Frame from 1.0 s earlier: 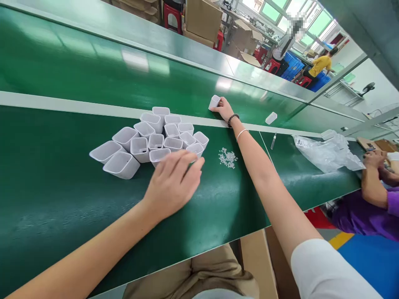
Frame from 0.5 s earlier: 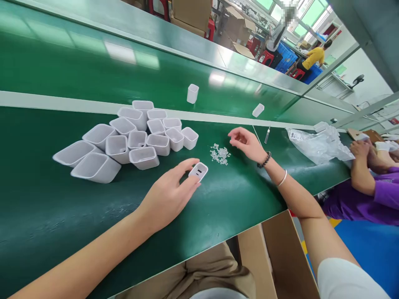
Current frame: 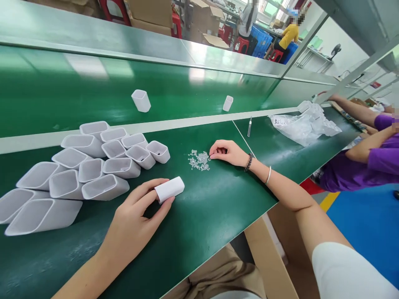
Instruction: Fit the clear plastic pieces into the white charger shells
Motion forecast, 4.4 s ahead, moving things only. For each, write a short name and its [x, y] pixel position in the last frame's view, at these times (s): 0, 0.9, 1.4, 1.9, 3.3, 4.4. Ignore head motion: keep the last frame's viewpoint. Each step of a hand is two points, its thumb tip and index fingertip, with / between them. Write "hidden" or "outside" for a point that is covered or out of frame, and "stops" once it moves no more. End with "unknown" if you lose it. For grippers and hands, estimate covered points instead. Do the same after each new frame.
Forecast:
white charger shell: [170, 189] [163, 192] hidden hidden [179, 202] [179, 203]
left hand: [171, 199]/[171, 192] [169, 197]/[167, 179] unknown
right hand: [209, 158]/[212, 158] [208, 162]/[209, 167] unknown

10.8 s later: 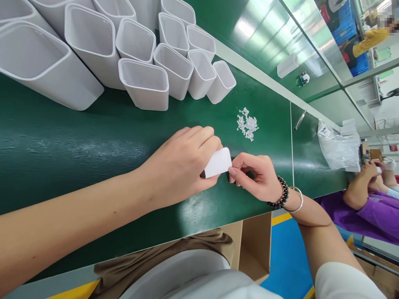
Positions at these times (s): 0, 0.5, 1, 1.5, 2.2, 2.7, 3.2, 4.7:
left hand: [213, 165]/[216, 156] [213, 165]/[216, 157] [214, 165]/[214, 158] [212, 165]/[214, 158] [213, 164]/[215, 158] [213, 164]/[215, 158] [213, 164]/[215, 158] [221, 165]/[224, 157]
right hand: [230, 173]/[236, 180] [231, 172]/[234, 166] [231, 173]/[233, 170] [232, 174]/[233, 171] [230, 171]/[234, 167] [233, 172]/[234, 170] [232, 172]/[235, 172] [235, 168]/[234, 174]

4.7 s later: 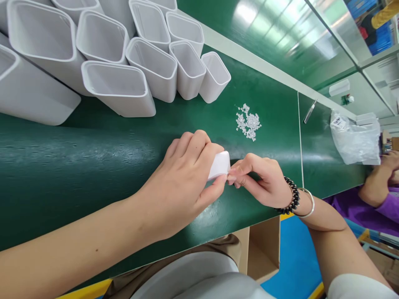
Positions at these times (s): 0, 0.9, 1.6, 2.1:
white charger shell: [219, 165] [218, 164] [221, 168] [239, 276]
left hand: [219, 173]/[222, 163] [220, 172]/[219, 167] [222, 179]/[224, 160] [238, 246]/[243, 268]
right hand: [235, 175]/[234, 183] [235, 174]/[233, 182] [233, 191]/[229, 153] outside/[243, 262]

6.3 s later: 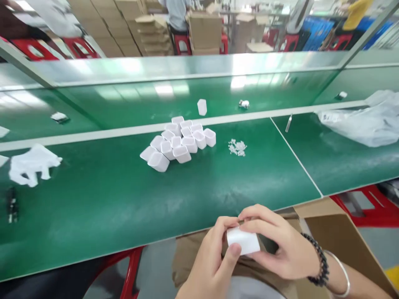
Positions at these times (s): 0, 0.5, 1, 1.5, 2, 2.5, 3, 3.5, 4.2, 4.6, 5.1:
white charger shell: [243, 241] [260, 99] [243, 97] stops
white charger shell: [181, 154] [181, 154] [181, 154] [188, 161] [209, 173] [201, 171] [201, 171] [203, 171] [203, 170] [204, 170] [211, 174]
left hand: [236, 237]/[241, 228] [202, 206]/[204, 203] [185, 176]/[185, 163] [191, 162]/[185, 169] [204, 163]/[207, 156] [204, 172]/[201, 163] [202, 171]/[200, 163] [203, 172]/[201, 164] [203, 168]/[201, 162] [203, 167]/[202, 166] [210, 174]/[204, 171]
right hand: [252, 248]/[239, 237] [256, 99]/[261, 95] [236, 129]/[232, 124] [231, 141]/[230, 143] [233, 140]/[233, 142] [223, 162]/[220, 166] [215, 169]/[217, 169] [218, 165]/[215, 168] [213, 165]/[212, 169] stops

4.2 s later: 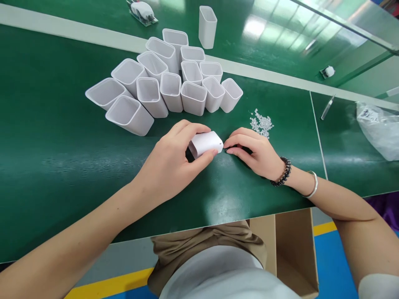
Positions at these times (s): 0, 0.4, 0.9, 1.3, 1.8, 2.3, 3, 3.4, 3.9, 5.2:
white charger shell: [206, 145] [209, 146] [216, 154] [216, 154] [216, 154] [218, 157] [218, 159] [216, 161] [218, 161] [221, 167]
left hand: [216, 150]/[211, 136] [218, 148]/[212, 143] [224, 159]/[213, 151] [223, 158]/[212, 152] [223, 159]/[213, 151] [222, 163]/[216, 151] [222, 166]/[229, 147] [223, 171]/[228, 151] [223, 170]/[229, 151] [224, 175]/[235, 153]
right hand: [230, 147]/[226, 152] [230, 144]/[228, 151] [232, 146]/[231, 152] [232, 147]/[231, 152] [231, 149]/[230, 153] [228, 159]/[235, 156] [229, 171]/[235, 168] [229, 173]/[236, 170] [230, 171]/[235, 170] [233, 176]/[237, 177]

